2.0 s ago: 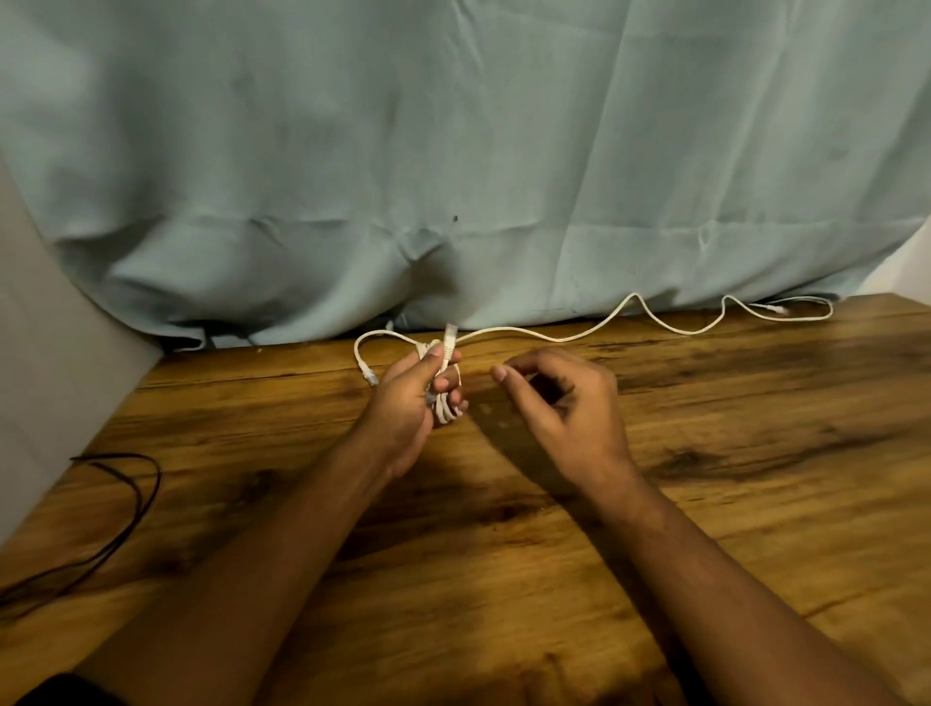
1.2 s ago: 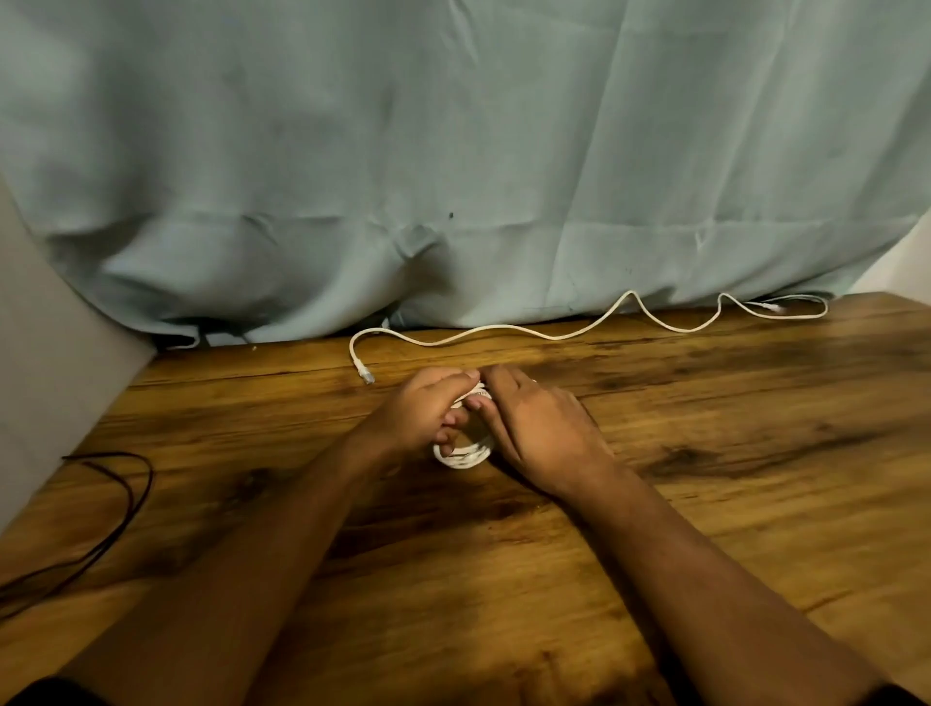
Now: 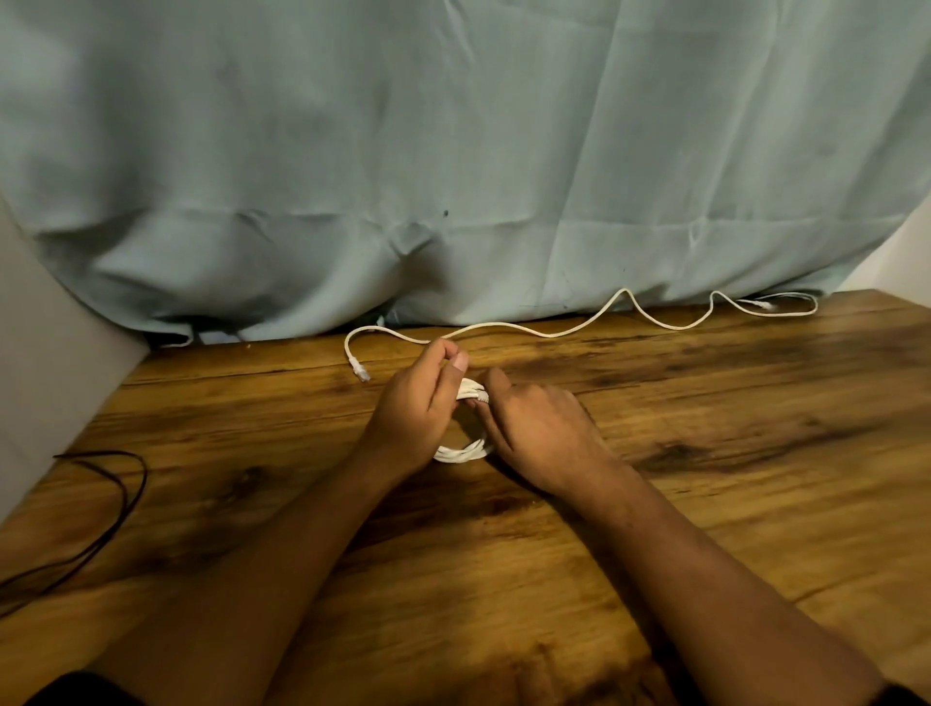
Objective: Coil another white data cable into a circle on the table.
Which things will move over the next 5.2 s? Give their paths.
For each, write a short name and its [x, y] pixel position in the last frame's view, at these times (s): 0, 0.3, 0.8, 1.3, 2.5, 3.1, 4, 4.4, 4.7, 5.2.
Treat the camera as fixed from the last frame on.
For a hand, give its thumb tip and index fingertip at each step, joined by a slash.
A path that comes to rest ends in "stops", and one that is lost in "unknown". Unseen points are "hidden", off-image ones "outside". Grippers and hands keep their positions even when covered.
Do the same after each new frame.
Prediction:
white data cable: [461, 421] [470, 417] [464, 424] [468, 418] [481, 405] [478, 419] [479, 406] [488, 416] stops
left hand: [460, 357]/[468, 368] [475, 373]/[474, 380] [470, 375]/[452, 379] [482, 389]/[455, 391] [471, 395]/[471, 374] [463, 422]/[480, 419] [457, 384]/[460, 358] [482, 401]/[491, 397] [486, 397]/[504, 397] [487, 386]/[503, 408]
right hand: [468, 398]/[482, 385] [483, 392]/[496, 393] [476, 397]/[492, 399] [483, 396]/[497, 400] [500, 398]/[510, 379] [495, 417]/[505, 407] [483, 398]/[504, 396] [503, 381]/[506, 397] [511, 375]/[509, 394] [510, 377]/[511, 396]

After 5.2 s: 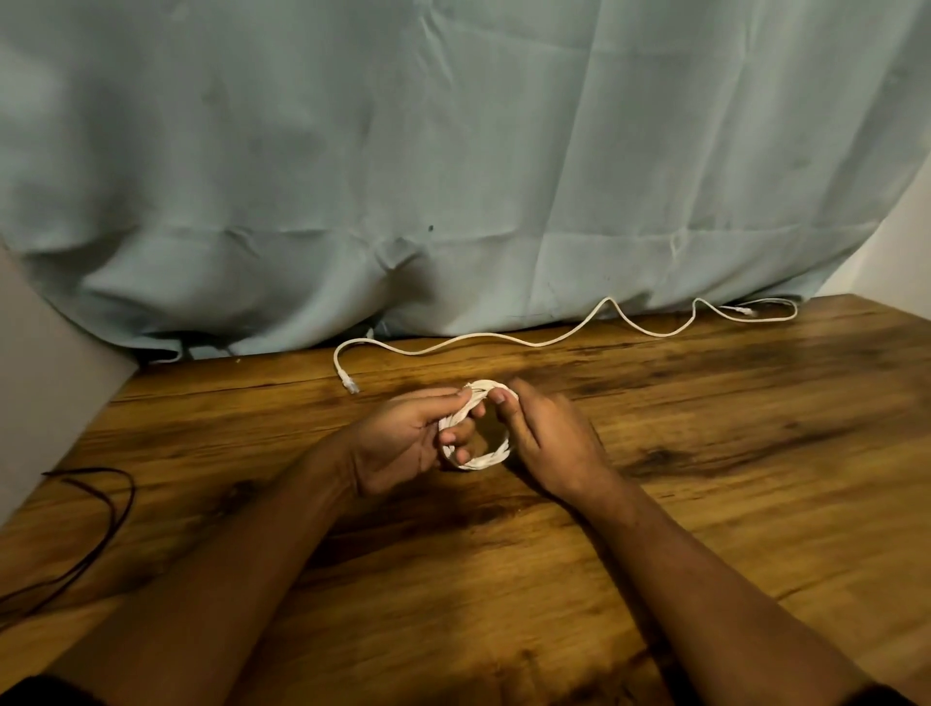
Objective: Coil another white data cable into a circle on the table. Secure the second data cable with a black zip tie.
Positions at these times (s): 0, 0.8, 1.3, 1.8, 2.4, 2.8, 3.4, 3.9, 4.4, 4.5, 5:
white data cable: [477, 425] [477, 428] [479, 425] [460, 424] [189, 393] [123, 414] [165, 401] [418, 389] [474, 387] [478, 390] [461, 376]
black zip tie: [109, 537] [109, 537] [109, 537] [109, 537] [109, 537] [109, 537] [378, 462] [511, 437] [510, 426] [511, 428] [503, 428]
left hand: [472, 397]/[488, 417] [468, 387]/[495, 416] [472, 379]/[469, 418] [448, 381]/[444, 415] [149, 358]/[153, 396] [79, 390]/[87, 421] [122, 368]/[135, 404] [394, 357]/[408, 389] [448, 352]/[467, 374] [455, 355]/[469, 381] [434, 346]/[454, 361]
right hand: [495, 388]/[497, 405] [499, 390]/[505, 417] [502, 385]/[500, 416] [492, 395]/[490, 417] [203, 495]/[230, 496] [115, 500]/[134, 500] [363, 442]/[347, 434] [499, 426]/[495, 439] [496, 408]/[497, 418] [496, 408]/[495, 416] [491, 408]/[504, 433]

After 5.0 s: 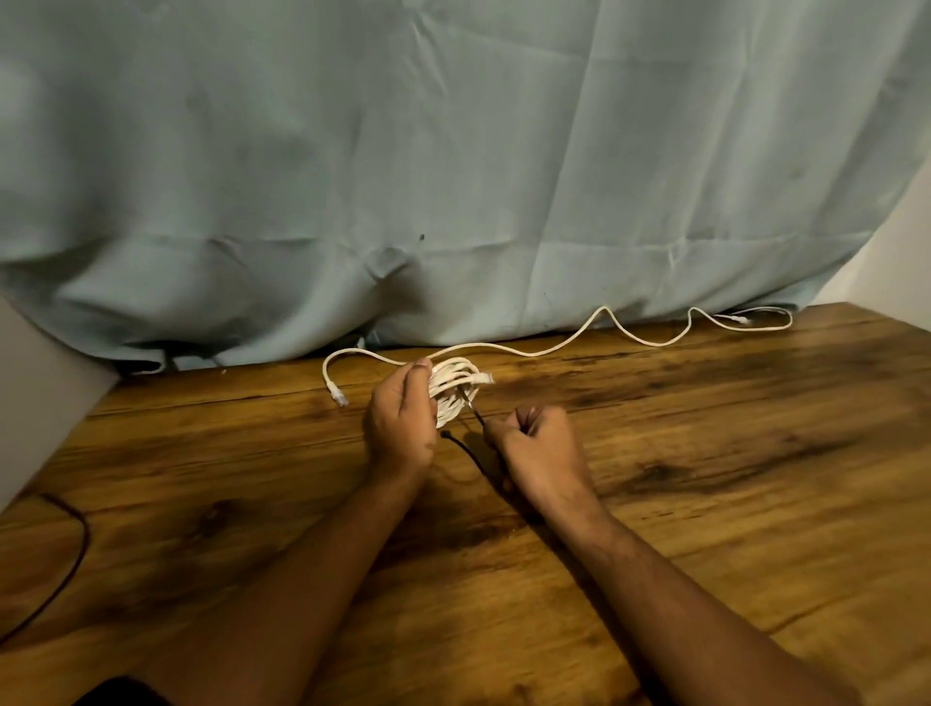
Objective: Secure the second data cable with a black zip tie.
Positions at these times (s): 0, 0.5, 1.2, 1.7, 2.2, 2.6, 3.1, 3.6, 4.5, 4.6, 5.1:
white data cable: [452, 390] [479, 404] [476, 405] [470, 407] [469, 408] [481, 412] [488, 417] [493, 419] [508, 437] [505, 437] [509, 445]
black zip tie: [496, 444] [491, 432] [496, 427] [501, 404] [514, 413] [517, 455] [515, 469] [516, 464] [502, 483] [497, 490] [514, 496]
left hand: [425, 359]/[446, 375] [453, 370]/[462, 396] [458, 371]/[469, 397] [456, 373]/[460, 401] [458, 373]/[457, 401] [475, 385]/[469, 395] [486, 392]/[476, 404] [492, 395]/[483, 407] [516, 403]/[520, 407] [514, 403]/[518, 407] [513, 405]/[516, 418]
right hand: [484, 423]/[497, 449] [486, 424]/[494, 445] [494, 413]/[485, 406] [516, 395]/[501, 387] [587, 352]/[582, 337] [554, 378]/[542, 365] [533, 398]/[539, 386] [534, 391]/[533, 382] [530, 403]/[528, 396] [526, 402]/[527, 398] [533, 396]/[531, 390]

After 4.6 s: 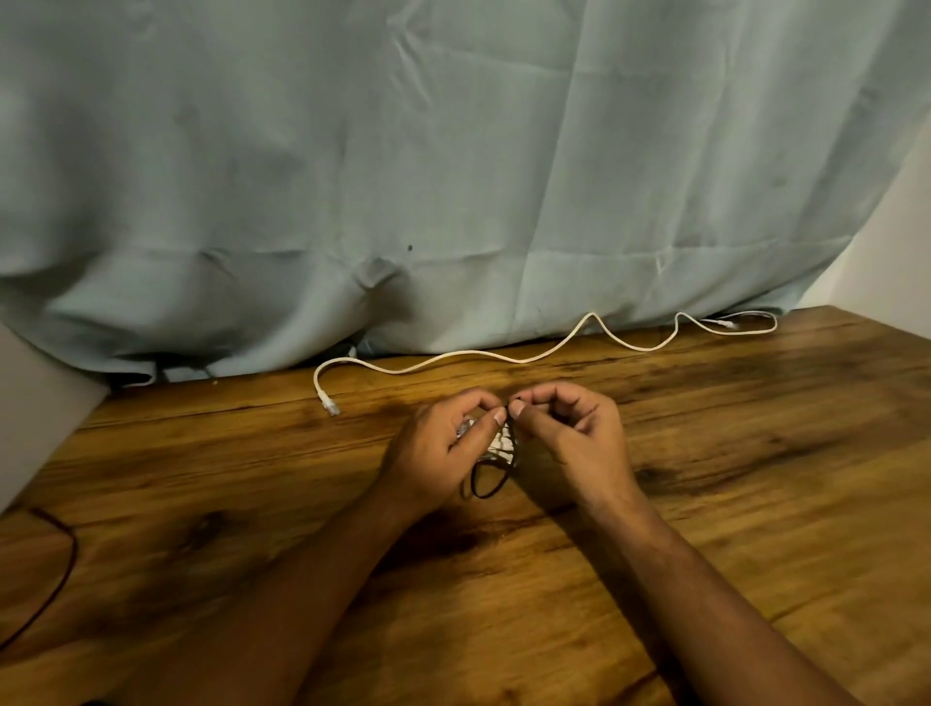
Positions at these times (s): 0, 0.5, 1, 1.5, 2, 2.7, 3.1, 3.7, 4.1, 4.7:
white data cable: [493, 443] [497, 450] [493, 448] [497, 452] [512, 457] [502, 449] [532, 467] [524, 466] [503, 454] [502, 449]
black zip tie: [484, 495] [501, 500] [518, 403] [524, 398] [539, 386] [528, 396] [544, 394] [524, 398] [496, 445] [497, 451]
left hand: [501, 409]/[505, 413] [500, 410]/[504, 423] [488, 407]/[493, 422] [495, 403]/[503, 419] [509, 407]/[497, 435] [490, 395]/[482, 426] [529, 418]/[512, 445] [522, 417]/[515, 445] [489, 402]/[492, 433] [484, 399]/[501, 418]
right hand: [514, 407]/[514, 403] [520, 401]/[518, 396] [522, 408]/[519, 384] [509, 411]/[508, 407] [528, 391]/[533, 387] [504, 406]/[509, 403] [538, 398]/[540, 397] [520, 424]/[533, 417] [494, 465]/[488, 448] [498, 440]/[500, 408]

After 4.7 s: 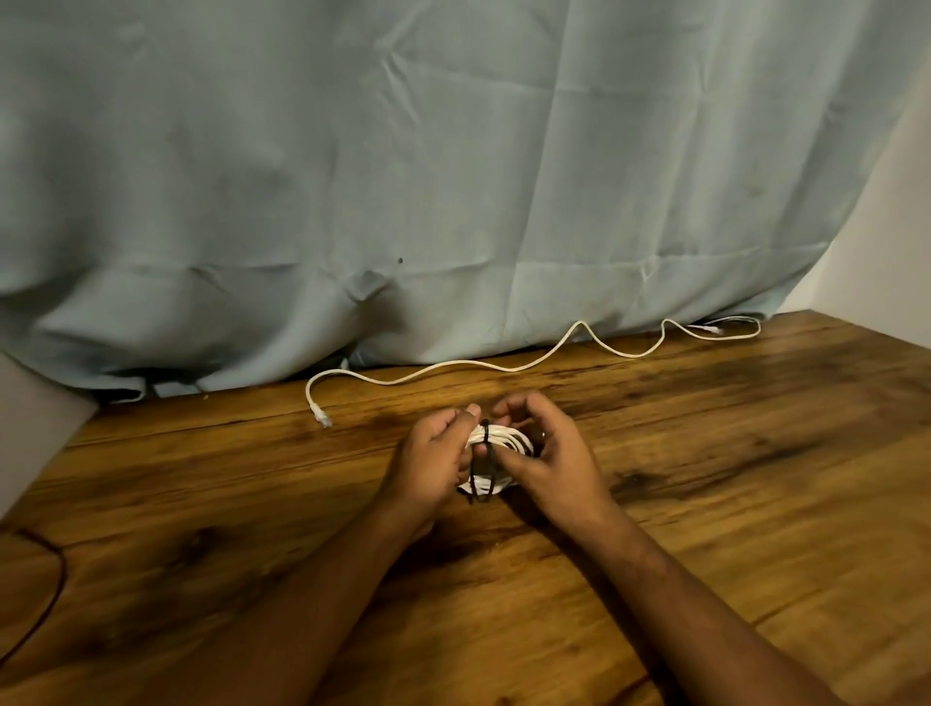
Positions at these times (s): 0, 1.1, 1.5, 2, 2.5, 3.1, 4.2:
white data cable: [493, 459] [506, 478] [498, 476] [492, 469] stops
black zip tie: [489, 460] [510, 429] [495, 448] [487, 446] [484, 447] [498, 434] [487, 447]
left hand: [475, 409]/[492, 428] [489, 422]/[481, 451] [480, 419]/[477, 449] [477, 412]/[472, 444] [472, 414]/[474, 436] [479, 411]/[473, 442] [470, 412]/[467, 442]
right hand: [489, 449]/[490, 418] [496, 437]/[503, 437] [492, 425]/[495, 443] [490, 478]/[484, 448] [475, 453]/[485, 445] [493, 421]/[498, 437] [495, 477]/[486, 449]

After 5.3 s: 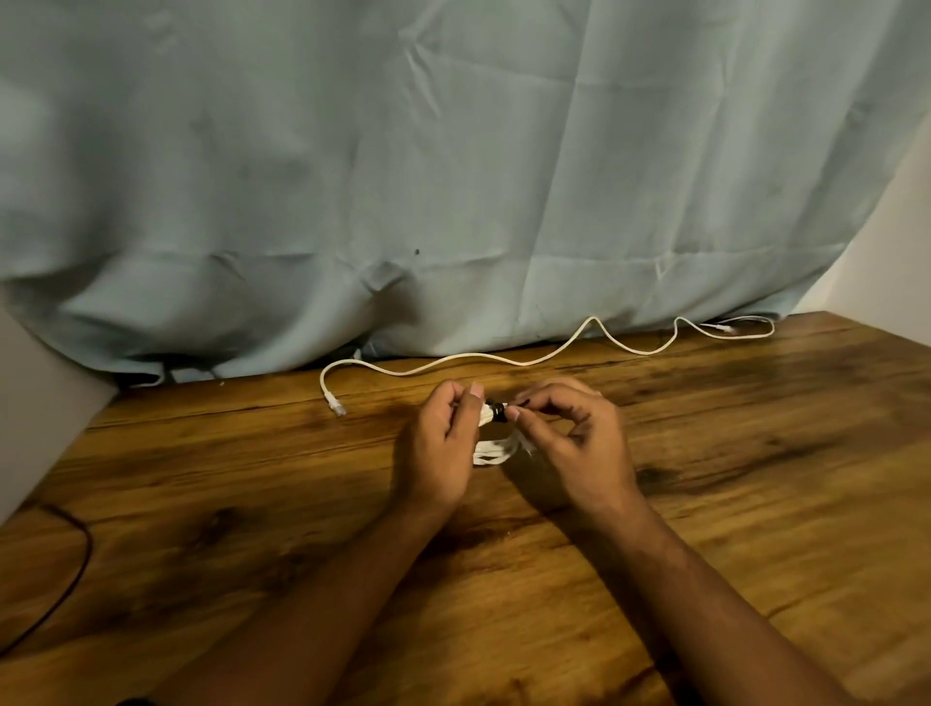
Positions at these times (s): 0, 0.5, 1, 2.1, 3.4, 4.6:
black zip tie: [500, 412] [504, 420] [515, 439] [500, 450] [511, 428] [507, 424]
left hand: [478, 385]/[480, 411] [479, 395]/[498, 411] [509, 439]/[513, 430] [498, 431]/[497, 447] [496, 431]/[506, 416] [495, 424]/[504, 413]
right hand: [510, 412]/[513, 412] [517, 415]/[521, 418] [524, 436]/[532, 437] [507, 443]/[521, 449] [528, 428]/[520, 416] [519, 437]/[520, 416]

